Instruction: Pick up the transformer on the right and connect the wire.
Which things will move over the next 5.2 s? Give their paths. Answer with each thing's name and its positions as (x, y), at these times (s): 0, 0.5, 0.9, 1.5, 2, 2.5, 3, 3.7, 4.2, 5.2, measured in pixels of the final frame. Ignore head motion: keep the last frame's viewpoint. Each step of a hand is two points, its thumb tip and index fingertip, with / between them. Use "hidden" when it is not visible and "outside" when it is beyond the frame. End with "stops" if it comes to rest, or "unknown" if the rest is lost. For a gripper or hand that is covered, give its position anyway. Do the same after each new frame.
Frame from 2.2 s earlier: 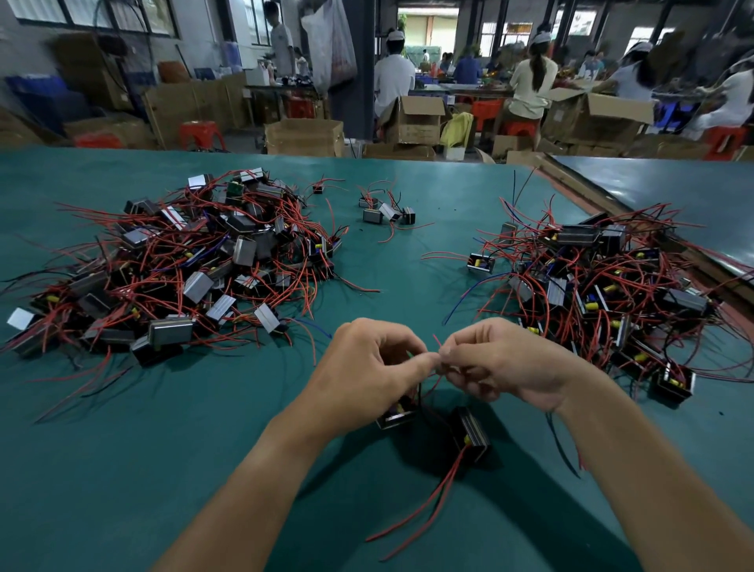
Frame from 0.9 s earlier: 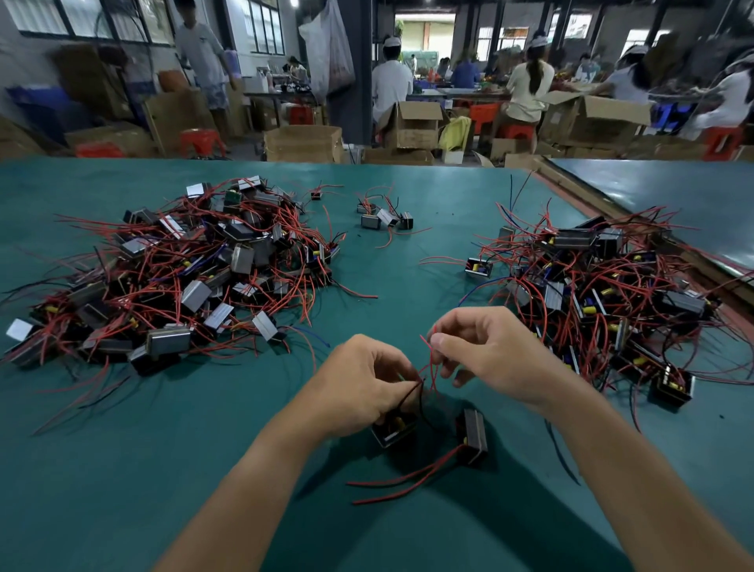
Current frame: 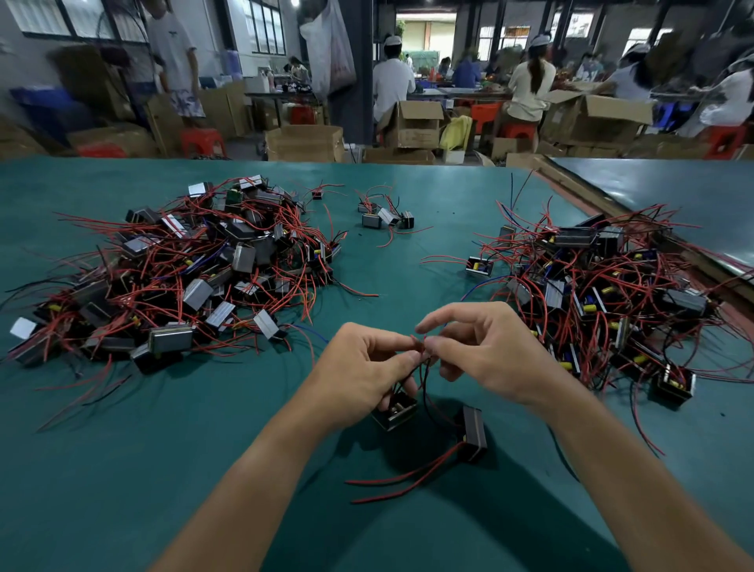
small black transformer with yellow parts: (396, 410) (398, 415) (394, 419) (388, 416) (391, 422) (383, 431) (387, 423) (385, 426) (386, 425) (389, 417)
left hand: (418, 354)/(431, 353) (421, 357)/(438, 363) (422, 360)/(434, 374) (417, 364)/(426, 375) (419, 366)/(423, 375) (432, 389)/(425, 401) (425, 380)/(428, 388) (414, 375)/(421, 388) (422, 380)/(421, 394) (421, 368)/(424, 382)
right hand: (424, 342)/(418, 336) (425, 340)/(424, 345) (426, 354)/(421, 356) (421, 354)/(426, 360) (419, 360)/(428, 363) (422, 384)/(428, 382) (414, 365)/(422, 366) (420, 370)/(426, 372) (425, 384)/(424, 377) (418, 352)/(431, 361)

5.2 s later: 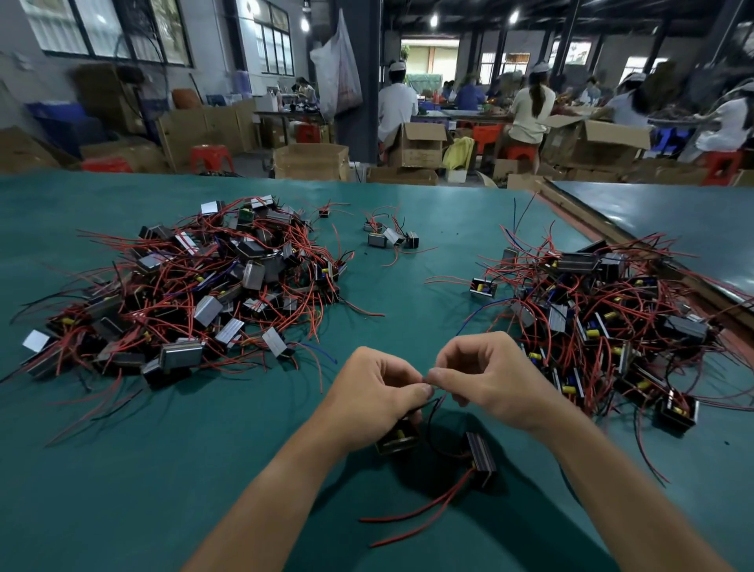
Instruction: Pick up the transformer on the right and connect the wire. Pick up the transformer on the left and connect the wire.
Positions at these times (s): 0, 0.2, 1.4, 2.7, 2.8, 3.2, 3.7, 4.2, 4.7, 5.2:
small black transformer with yellow parts: (397, 439) (393, 440) (396, 459) hidden hidden hidden hidden hidden hidden hidden
gray-sided transformer with two long red wires: (479, 459) (480, 457) (475, 463) (544, 290) stops
black transformer with blue wire: (276, 342) (276, 342) (276, 342) (276, 342) (276, 342) (276, 342) (272, 338) (390, 395) (394, 398) (399, 398)
gray ribbed transformer with red wires: (180, 355) (180, 355) (180, 355) (180, 355) (180, 355) (180, 355) (180, 355) (180, 355) (180, 355) (269, 358)
left hand: (429, 390)/(432, 404) (425, 385)/(427, 400) (441, 422)/(442, 431) (390, 338)/(376, 328) (387, 342)/(367, 324) (353, 335)/(349, 324) (300, 340)/(272, 325) (366, 343)/(372, 355) (285, 339)/(310, 321) (224, 371)/(240, 348)
right hand: (426, 374)/(439, 383) (428, 383)/(438, 390) (441, 423)/(454, 421) (594, 293)/(602, 273) (574, 298)/(581, 279) (474, 343)/(470, 346) (441, 374)/(442, 376) (407, 409)/(400, 380) (413, 397)/(405, 378) (403, 407)/(405, 391)

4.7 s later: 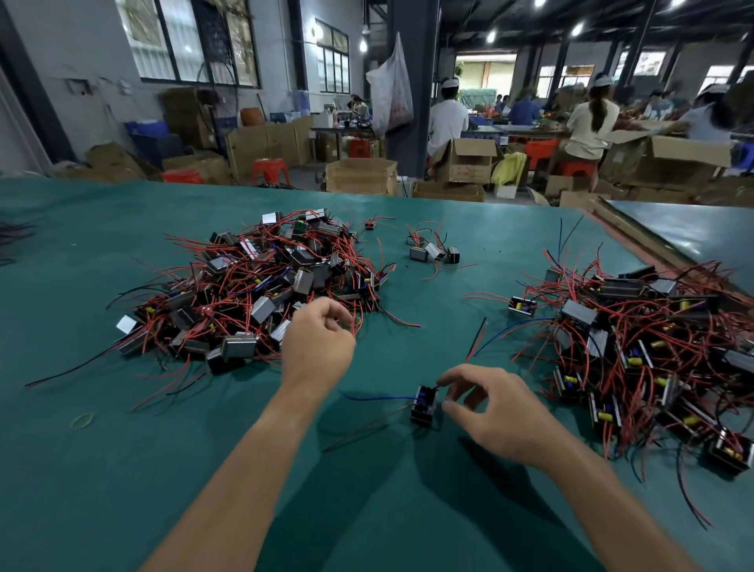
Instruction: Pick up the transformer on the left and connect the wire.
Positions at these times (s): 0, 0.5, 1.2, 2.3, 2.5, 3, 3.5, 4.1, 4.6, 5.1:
black transformer with blue wire: (424, 405) (429, 405) (472, 383) (478, 412) (478, 416) (491, 459) (480, 440) (458, 464) (457, 473) (466, 465)
gray ribbed transformer with red wires: (239, 347) (316, 356) (426, 370) (445, 427) (442, 427) (414, 405) (404, 413) (412, 435) (402, 445) (398, 431)
left hand: (328, 340)/(351, 326) (273, 364)/(288, 345) (398, 386)/(408, 352) (445, 420)/(453, 388) (438, 417)/(438, 413) (419, 414)/(447, 397) (410, 374)/(417, 371) (425, 372)/(433, 369) (421, 376)/(434, 382) (414, 354)/(419, 346)
right hand: (442, 405)/(436, 387) (431, 414)/(435, 399) (459, 398)/(450, 393) (485, 357)/(492, 350) (481, 367)/(485, 382) (478, 376)/(475, 389) (474, 365)/(467, 382) (450, 382)/(459, 394) (454, 375)/(448, 388) (473, 376)/(474, 373)

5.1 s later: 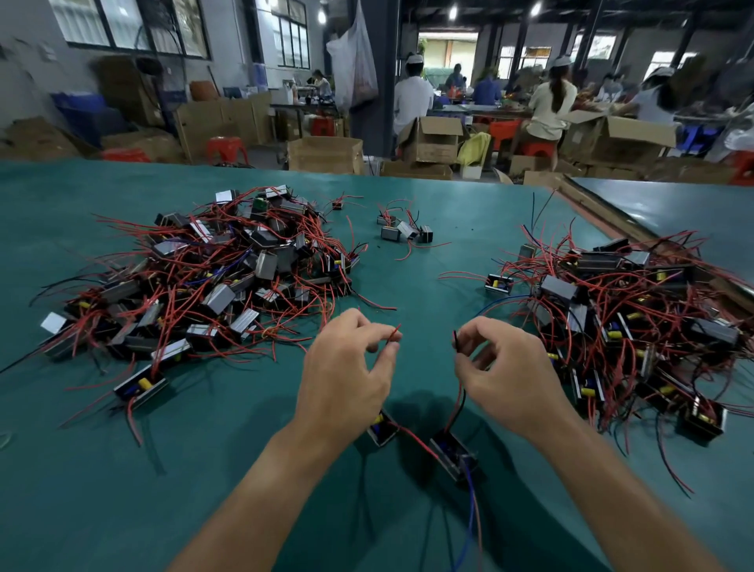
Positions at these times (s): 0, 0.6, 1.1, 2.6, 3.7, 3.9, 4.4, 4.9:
black transformer with blue wire: (454, 455) (445, 459) (443, 467) (450, 454) (446, 470) (446, 470) (443, 457) (436, 450)
gray ribbed transformer with red wires: (381, 428) (386, 421) (391, 425) (395, 433) (381, 395) (382, 376) hidden hidden
left hand: (394, 340)/(398, 331) (416, 348)/(422, 357) (410, 348)/(415, 359) (388, 445)/(365, 320) (408, 366)/(402, 373) (416, 375)/(410, 376) (404, 374)/(404, 376) (391, 371)/(407, 368)
right hand: (456, 359)/(458, 357) (426, 368)/(423, 374) (438, 367)/(438, 376) (468, 343)/(464, 349) (441, 360)/(439, 362) (429, 363)/(422, 358) (440, 351)/(449, 367) (451, 341)/(449, 355)

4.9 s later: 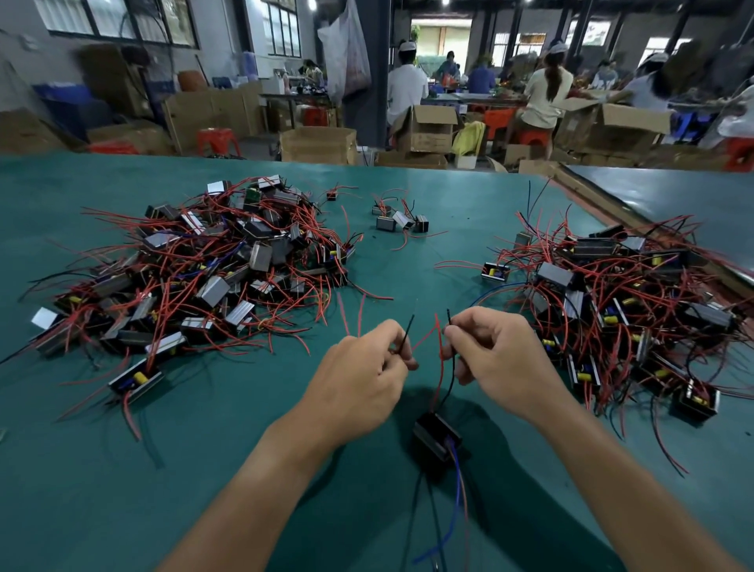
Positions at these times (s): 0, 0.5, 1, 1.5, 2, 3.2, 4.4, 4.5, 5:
black transformer with blue wire: (436, 436) (438, 437) (450, 440) (450, 435) (450, 434) (452, 443) stops
left hand: (389, 359)/(406, 356) (384, 330)/(381, 349) (425, 358)/(419, 358) (413, 352)/(408, 362) (425, 356)/(423, 352) (411, 326)/(429, 306) (426, 352)/(436, 375) (424, 348)/(435, 368) (427, 341)/(435, 356)
right hand: (450, 329)/(447, 342) (458, 344)/(445, 339) (437, 347)/(432, 344) (439, 349)/(436, 351) (437, 354)/(430, 357) (442, 339)/(429, 343) (434, 343)/(437, 346) stops

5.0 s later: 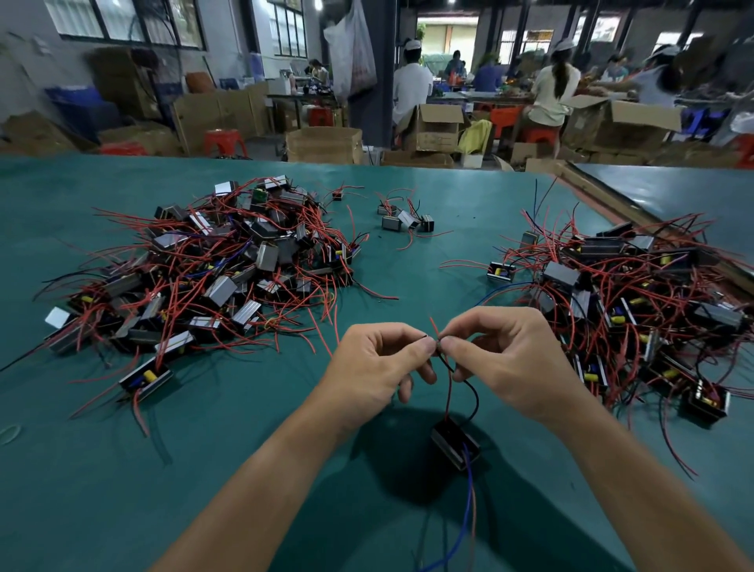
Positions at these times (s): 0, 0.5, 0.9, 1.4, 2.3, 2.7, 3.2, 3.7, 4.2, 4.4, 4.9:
left hand: (431, 341)/(439, 355) (430, 343)/(434, 343) (432, 344)/(433, 343) (444, 370)/(442, 373) (438, 359)/(447, 359) (442, 365)/(448, 368) (432, 361)/(437, 364) (433, 363)/(443, 369) (436, 367)/(440, 375) (440, 372)/(441, 371) (434, 364)/(437, 371)
right hand: (442, 339)/(444, 345) (442, 340)/(443, 349) (443, 350)/(443, 353) (434, 374)/(437, 365) (434, 342)/(449, 356) (437, 348)/(453, 368) (438, 345)/(444, 355) (437, 353)/(431, 350) (437, 361)/(446, 375) (442, 367)/(450, 380) (439, 369)/(433, 364)

